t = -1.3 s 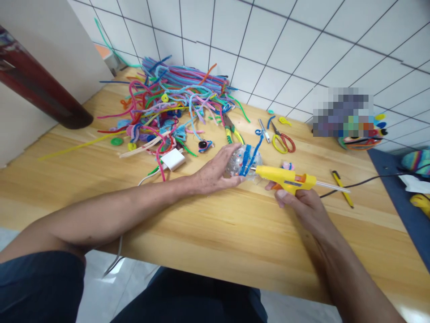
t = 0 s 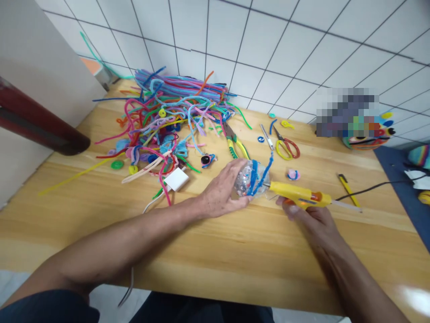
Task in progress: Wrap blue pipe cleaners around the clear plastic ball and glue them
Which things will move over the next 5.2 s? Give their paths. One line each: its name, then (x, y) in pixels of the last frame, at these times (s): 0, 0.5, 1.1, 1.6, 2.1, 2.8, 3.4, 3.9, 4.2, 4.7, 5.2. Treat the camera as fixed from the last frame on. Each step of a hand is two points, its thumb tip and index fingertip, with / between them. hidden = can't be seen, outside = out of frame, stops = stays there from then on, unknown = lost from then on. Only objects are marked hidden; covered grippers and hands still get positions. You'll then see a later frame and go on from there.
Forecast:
yellow hot glue gun: (302, 196) (301, 196) (292, 197) (299, 195) (297, 196) (297, 198) (301, 196) (296, 197) (298, 198) (300, 197) (297, 199)
blue pipe cleaner: (263, 177) (261, 170) (257, 169) (256, 169) (258, 170) stops
right hand: (287, 203)/(281, 206) (287, 207)/(285, 219) (284, 209)/(289, 226) (286, 206)/(291, 223) (283, 206)/(289, 223) (284, 208)/(292, 225) stops

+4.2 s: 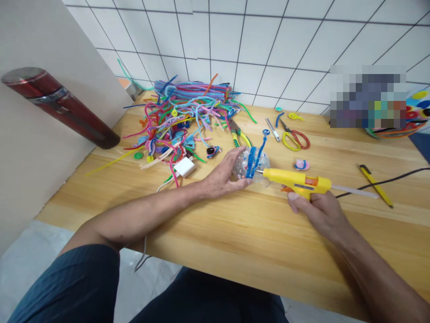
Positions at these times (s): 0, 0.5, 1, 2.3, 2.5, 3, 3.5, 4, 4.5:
right hand: (286, 193)/(299, 212) (286, 192)/(296, 211) (284, 193)/(295, 211) (285, 193)/(298, 210) (284, 194)/(298, 210) (282, 195)/(294, 207) (283, 195)/(283, 198) (284, 195)/(285, 196) (280, 195)/(289, 198)

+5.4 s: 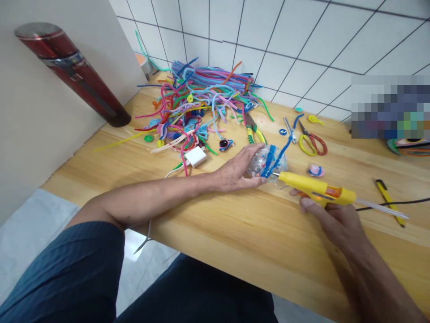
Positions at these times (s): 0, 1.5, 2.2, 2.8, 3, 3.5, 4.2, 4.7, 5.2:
right hand: (298, 199)/(302, 208) (297, 198)/(302, 204) (299, 197)/(299, 199) (298, 197)/(302, 201) (298, 198)/(302, 200) (300, 198)/(304, 204) stops

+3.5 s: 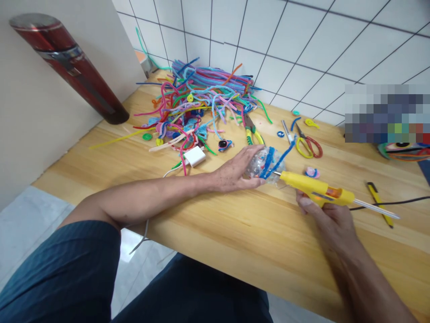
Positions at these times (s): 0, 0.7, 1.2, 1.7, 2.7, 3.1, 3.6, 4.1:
yellow hot glue gun: (318, 190) (318, 190) (318, 190) (317, 191) (315, 190) (320, 189) (364, 171) (365, 163)
right hand: (297, 199)/(300, 204) (297, 197)/(301, 204) (297, 197)/(301, 204) (297, 199)/(301, 205) (294, 198)/(297, 203) (298, 196)/(301, 202) (337, 176)/(330, 187) (348, 164)/(344, 167)

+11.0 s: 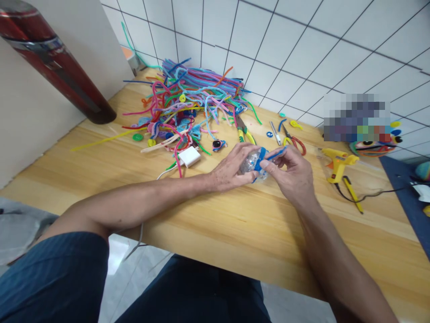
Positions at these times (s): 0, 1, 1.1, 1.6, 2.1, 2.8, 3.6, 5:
left hand: (258, 177)/(263, 149) (245, 149)/(252, 140) (243, 146)/(250, 140) (247, 142)/(244, 150) (258, 177)/(265, 148) (260, 176)/(264, 150) (258, 180)/(267, 153) (260, 176)/(262, 152)

